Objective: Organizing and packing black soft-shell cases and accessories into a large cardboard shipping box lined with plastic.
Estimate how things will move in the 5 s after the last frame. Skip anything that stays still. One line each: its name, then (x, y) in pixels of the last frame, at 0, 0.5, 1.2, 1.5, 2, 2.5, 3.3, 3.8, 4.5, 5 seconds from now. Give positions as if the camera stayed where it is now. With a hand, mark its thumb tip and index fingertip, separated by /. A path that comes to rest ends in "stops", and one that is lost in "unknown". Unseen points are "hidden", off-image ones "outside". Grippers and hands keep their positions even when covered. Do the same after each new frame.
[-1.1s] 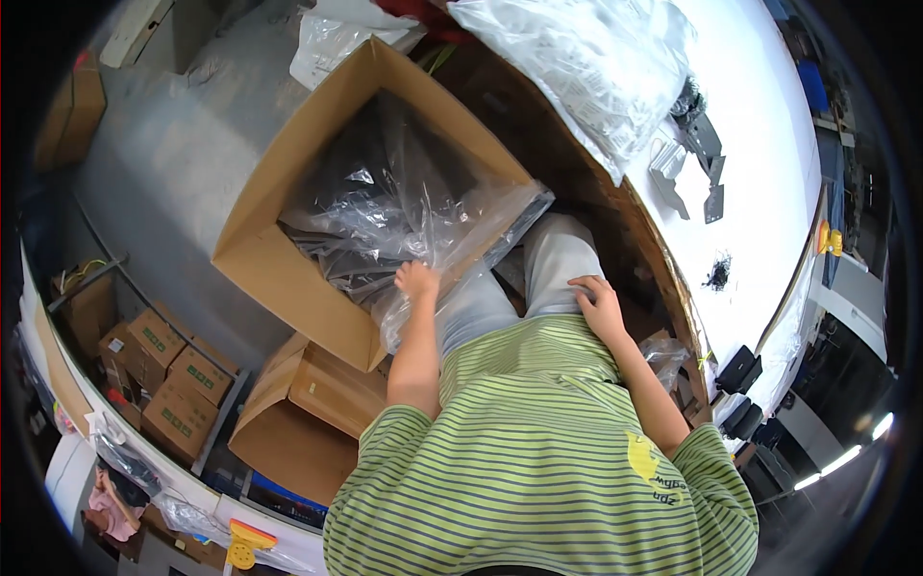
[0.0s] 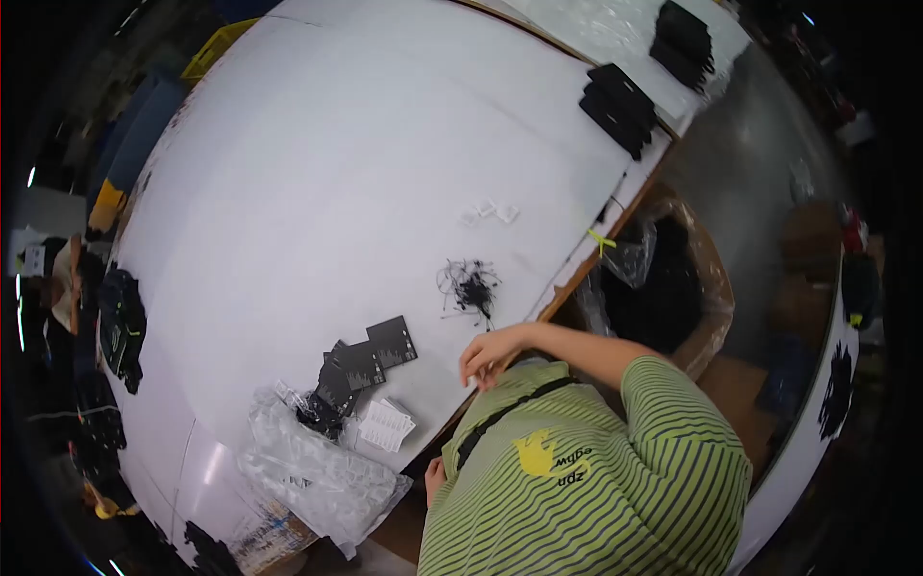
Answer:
orange round stool: hidden (567, 409) (568, 432) (583, 435) stops
small bunch of black soft cases: hidden hidden hidden hidden (619, 297) (590, 287) (610, 280) (628, 278) (644, 222) (392, 169)
left hand: (444, 460)/(447, 459) (421, 456)/(427, 446) (466, 397)/(473, 394) (553, 373)/(556, 372) (627, 265)/(610, 258) (611, 240)/(590, 219) (628, 281)/(620, 272) (636, 286)/(629, 276) (659, 254)/(647, 234) (395, 195)/(376, 183)
right hand: (468, 376)/(469, 385) (572, 429)/(571, 435) (580, 442)/(595, 452) (576, 437)/(589, 449) (652, 345)/(627, 349) (616, 334)/(592, 338) (603, 309)/(592, 312) (618, 304)/(611, 308) (630, 300)/(633, 298) (453, 192)/(460, 183)

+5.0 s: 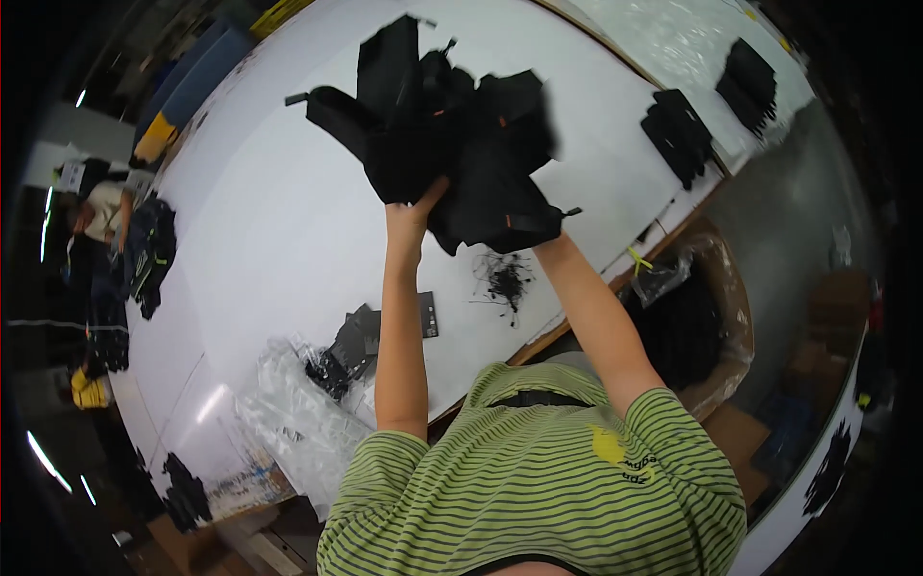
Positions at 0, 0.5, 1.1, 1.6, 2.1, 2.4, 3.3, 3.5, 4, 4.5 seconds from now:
small bunch of black soft cases: (447, 151) (390, 247) (454, 231) stops
large bunch of black soft cases: (694, 315) (694, 315) (694, 315) (686, 326) (689, 317) (696, 329) (421, 172) (353, 227) (362, 217) (375, 210)
left hand: (452, 180)/(430, 162) (357, 248)/(320, 264) (677, 300)/(677, 294) (687, 280)/(662, 277) (678, 303)/(672, 293) (679, 329)/(679, 316) (428, 214)/(414, 202) (363, 240)/(358, 237) (333, 262)/(336, 258) (527, 360)/(533, 368)
right hand: (506, 190)/(514, 182) (454, 212)/(457, 207) (682, 352)/(671, 345) (699, 355)/(692, 363) (684, 338)/(676, 336) (666, 363)/(668, 359) (509, 156)/(526, 125) (375, 202)/(396, 171) (377, 186)/(396, 141) (439, 190)/(453, 147)

